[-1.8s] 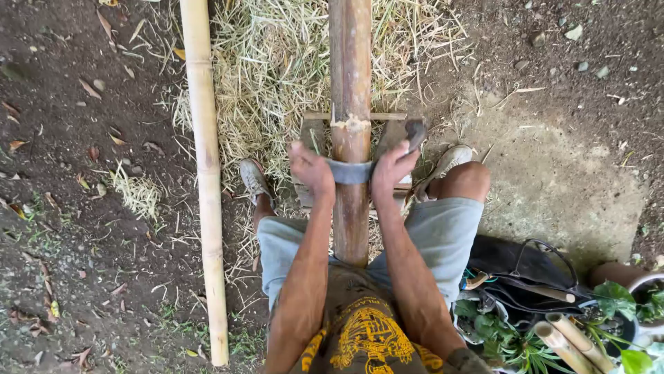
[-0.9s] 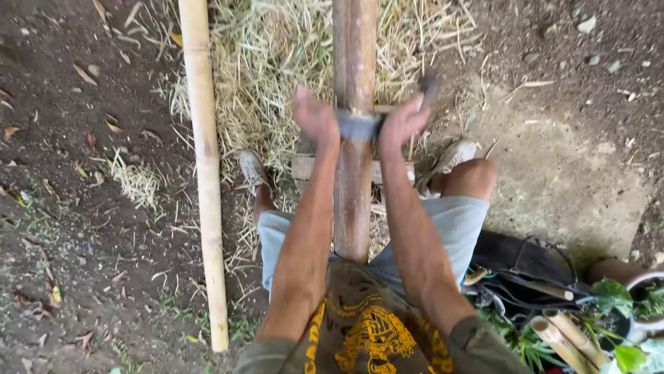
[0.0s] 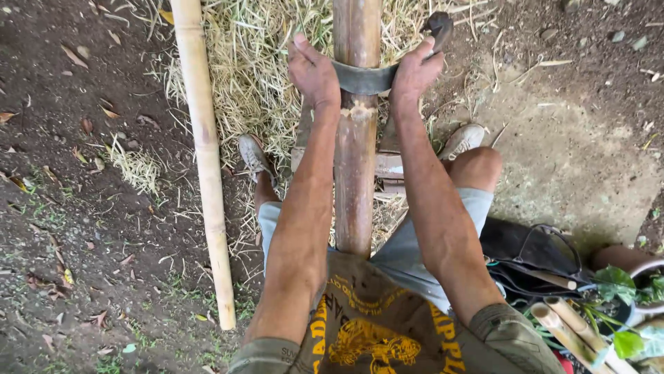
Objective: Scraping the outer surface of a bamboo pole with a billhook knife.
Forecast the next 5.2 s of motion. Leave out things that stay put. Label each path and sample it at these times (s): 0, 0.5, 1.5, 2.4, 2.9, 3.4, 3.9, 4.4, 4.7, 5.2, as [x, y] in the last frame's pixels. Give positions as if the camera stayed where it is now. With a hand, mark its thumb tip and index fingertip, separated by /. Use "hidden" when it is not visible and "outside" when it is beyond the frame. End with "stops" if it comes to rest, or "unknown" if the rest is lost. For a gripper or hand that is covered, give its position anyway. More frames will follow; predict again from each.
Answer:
curved billhook knife: [376, 80] [377, 113] [380, 70] [376, 102] [370, 134] [383, 146] [370, 152] [375, 116] [387, 113] [402, 81]
thick brown bamboo pole: [357, 112] [357, 112] [357, 112] [357, 112] [357, 112] [357, 95] [357, 98] [359, 89] [359, 90] [354, 91]
left hand: [298, 39]/[315, 47] [306, 72]/[321, 77] [341, 67]/[341, 68] [343, 106]/[340, 101] [313, 132]/[293, 121] [372, 225]/[340, 201] [362, 228]/[349, 194] stops
right hand: [432, 38]/[423, 46] [418, 74]/[464, 58] [389, 81]/[404, 80] [374, 114]/[392, 103] [377, 147]/[390, 145] [401, 139]/[401, 136] [369, 169]/[394, 143] [372, 134]/[400, 114] [387, 132]/[423, 113] [398, 82]/[435, 89]

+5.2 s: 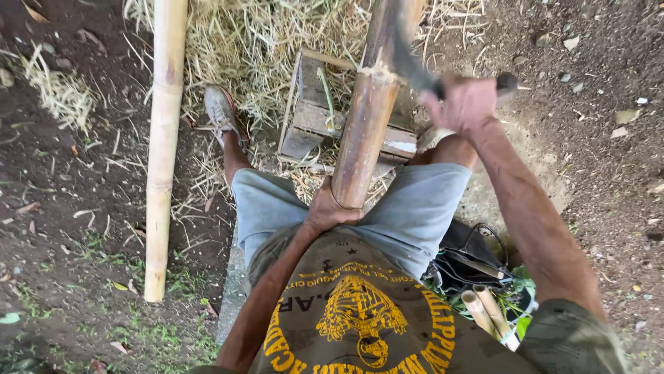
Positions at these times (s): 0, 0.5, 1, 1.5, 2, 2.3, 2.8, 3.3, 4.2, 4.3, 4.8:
curved billhook knife: [425, 80] [386, 123] [381, 148] [391, 119] [401, 99] [396, 103] [400, 99] [379, 130] [381, 135] [374, 146] [383, 134]
thick brown bamboo pole: [379, 77] [382, 74] [380, 75] [383, 77] [392, 74] [386, 76] [393, 71] [387, 75] stops
right hand: [426, 80]/[450, 96] [389, 131]/[402, 101] [387, 155]/[406, 134] [401, 137]/[421, 122] [405, 118]/[426, 107] [396, 129]/[418, 112] [396, 119]/[412, 98] [384, 137]/[406, 122] [384, 150]/[406, 134] [378, 164]/[401, 140] [391, 152]/[420, 130]

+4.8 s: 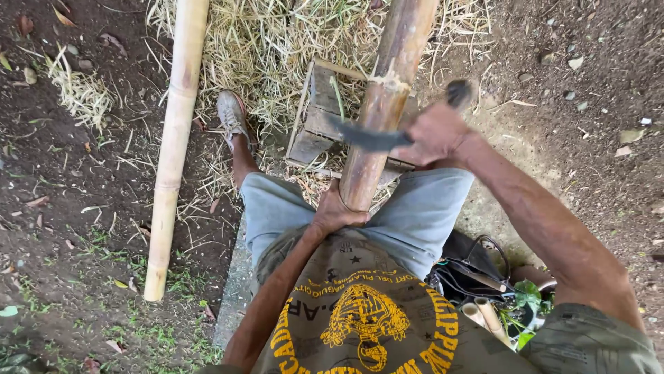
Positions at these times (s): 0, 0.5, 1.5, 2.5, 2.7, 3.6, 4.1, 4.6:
curved billhook knife: [387, 140] [406, 104] [400, 109] [431, 80] [443, 86] [421, 73] [393, 87] [399, 80]
thick brown bamboo pole: [389, 85] [396, 81] [397, 82] [384, 91] [389, 90] [380, 96] [372, 98] [378, 96]
right hand: [393, 158]/[422, 138] [403, 131]/[441, 129] [401, 123]/[427, 117] [427, 92]/[456, 100] [439, 104]/[442, 109] [414, 94]/[414, 94] [382, 105]/[399, 104] [402, 95]/[408, 103]

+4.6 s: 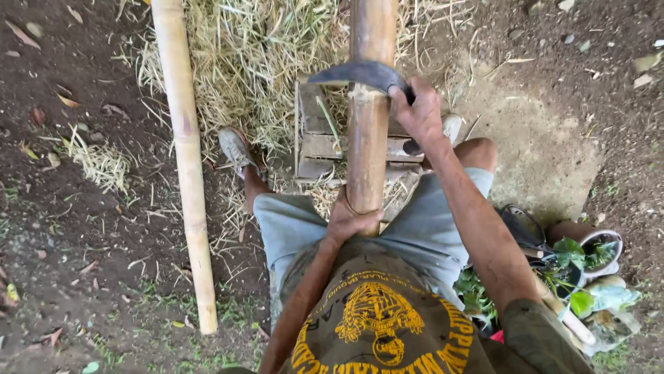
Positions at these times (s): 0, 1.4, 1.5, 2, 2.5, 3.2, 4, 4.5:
curved billhook knife: [385, 78] [382, 84] [380, 64] [393, 55] [390, 40] [388, 72] [389, 80] [390, 50]
thick brown bamboo pole: [369, 97] [374, 99] [371, 82] [369, 93] stops
left hand: [380, 217]/[360, 188] [382, 213]/[368, 185] [382, 215]/[368, 185] [351, 136]/[331, 116] [349, 45]/[344, 38] [352, 69]/[350, 66] [354, 85]/[342, 82] [344, 47]/[337, 49]
right hand: [391, 93]/[400, 98] [375, 94]/[389, 79] [373, 94]/[390, 80] [396, 68]/[413, 66] [385, 55]/[397, 26] [385, 81]/[401, 65] [385, 95]/[399, 69] [398, 68]/[410, 59]

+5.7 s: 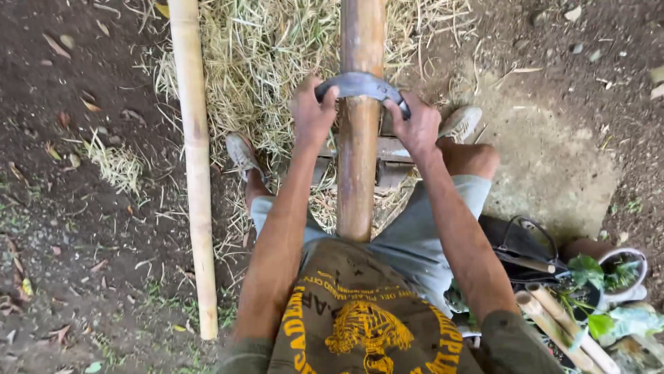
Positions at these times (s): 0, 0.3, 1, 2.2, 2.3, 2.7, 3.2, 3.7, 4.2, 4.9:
curved billhook knife: [378, 88] [381, 53] [381, 86] [379, 46] [379, 43] [379, 83] [378, 118] [379, 58] [377, 66] [381, 111]
left hand: [335, 80]/[323, 77] [332, 62]/[322, 64] [333, 92]/[325, 95] [331, 56]/[320, 59] [331, 53]/[322, 60] [331, 87]/[319, 88] [331, 118]/[324, 116] [333, 60]/[321, 61] [335, 67]/[317, 66] [312, 85]/[315, 98]
right hand: [388, 90]/[400, 88] [389, 64]/[402, 67] [389, 97]/[402, 90] [387, 56]/[408, 62] [388, 56]/[408, 62] [389, 94]/[407, 95] [387, 117]/[397, 110] [386, 71]/[403, 82] [386, 76]/[402, 82] [404, 118]/[406, 103]

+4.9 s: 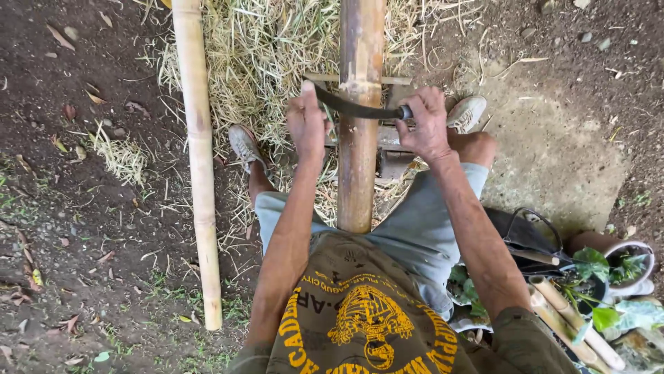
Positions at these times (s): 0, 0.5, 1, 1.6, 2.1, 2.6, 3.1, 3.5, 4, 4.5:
curved billhook knife: [378, 113] [377, 126] [371, 149] [372, 142] [368, 135] [367, 149] [371, 151] [369, 106] [370, 142] [369, 147]
left hand: [307, 87]/[310, 100] [315, 98]/[318, 106] [306, 127]/[319, 134] [306, 116]/[319, 115] [303, 110]/[314, 117] [305, 122]/[315, 127] [303, 121]/[309, 122] [303, 83]/[309, 78] [300, 115]/[312, 123] [299, 117]/[313, 124]
right hand: [401, 120]/[403, 106] [432, 99]/[418, 105] [420, 104]/[409, 112] [424, 94]/[412, 97] [425, 90]/[413, 92] [422, 110]/[412, 112] [425, 107]/[414, 110] [430, 57]/[417, 61] [422, 94]/[411, 98] [421, 102]/[410, 110]

